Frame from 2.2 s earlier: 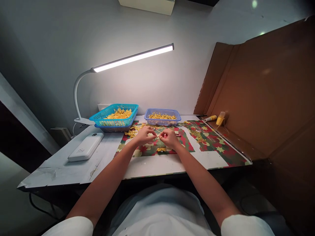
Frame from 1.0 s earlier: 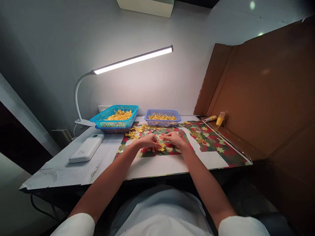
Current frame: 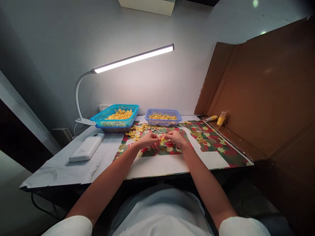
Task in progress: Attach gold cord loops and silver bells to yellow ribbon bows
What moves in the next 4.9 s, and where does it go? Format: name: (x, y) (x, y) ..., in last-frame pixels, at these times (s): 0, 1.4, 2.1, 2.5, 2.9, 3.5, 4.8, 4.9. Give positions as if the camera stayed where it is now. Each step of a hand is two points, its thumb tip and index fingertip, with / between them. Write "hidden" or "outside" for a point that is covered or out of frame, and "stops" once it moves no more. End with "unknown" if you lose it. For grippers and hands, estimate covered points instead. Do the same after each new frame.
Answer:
right hand: (164, 137)/(167, 140) (161, 137)/(162, 139) (165, 140)/(161, 142) (163, 138)/(163, 142) (164, 136)/(163, 138) (171, 136)/(177, 138) unknown

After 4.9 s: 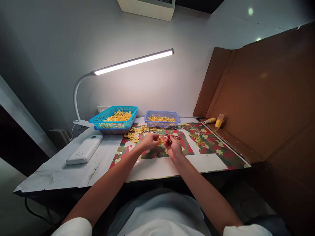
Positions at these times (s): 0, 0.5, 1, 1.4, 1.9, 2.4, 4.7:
left hand: (159, 142)/(154, 142) (159, 147)/(158, 147) (162, 137)/(158, 139) (164, 137)/(160, 138) (166, 138)/(163, 139) (166, 139)/(164, 141) (166, 141)/(160, 142)
right hand: (169, 132)/(169, 136) (166, 133)/(167, 136) (169, 140)/(166, 142) (173, 142)/(171, 146) (173, 138)/(171, 141) (167, 139)/(172, 140) (173, 127)/(174, 131)

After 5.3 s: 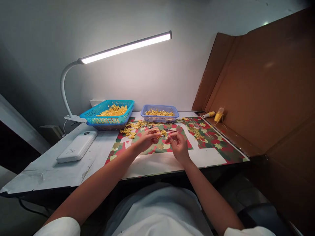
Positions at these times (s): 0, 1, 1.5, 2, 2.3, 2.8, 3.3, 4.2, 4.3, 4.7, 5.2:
yellow ribbon bow with gold cord loop and silver bell: (164, 134) (166, 136) (165, 137) (165, 137) (165, 139) stops
left hand: (162, 134)/(156, 136) (164, 137)/(158, 138) (164, 139)/(159, 140) (164, 139)/(158, 140) (165, 140)/(159, 142) (163, 139)/(157, 140) (164, 141)/(159, 142) stops
right hand: (169, 137)/(168, 139) (170, 140)/(169, 143) stops

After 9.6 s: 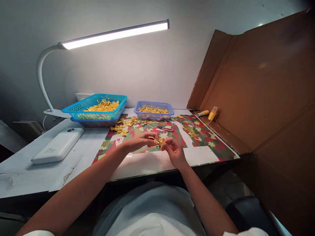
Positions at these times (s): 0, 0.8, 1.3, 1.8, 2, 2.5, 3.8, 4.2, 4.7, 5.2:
yellow ribbon bow with gold cord loop and silver bell: (159, 142) (160, 140) (159, 145) (147, 166) (147, 166) (150, 159) (149, 134) stops
left hand: (157, 144)/(154, 145) (159, 141)/(154, 143) (159, 145)/(152, 149) (146, 167)/(140, 173) (146, 168)/(140, 173) (149, 160)/(143, 167) (150, 132)/(146, 137) stops
right hand: (163, 143)/(163, 146) (165, 144)/(165, 146) (167, 147)/(166, 150) (157, 165)/(157, 168) (158, 164)/(158, 168) (157, 159)/(158, 162) (155, 135)/(154, 136) (157, 135)/(155, 137) stops

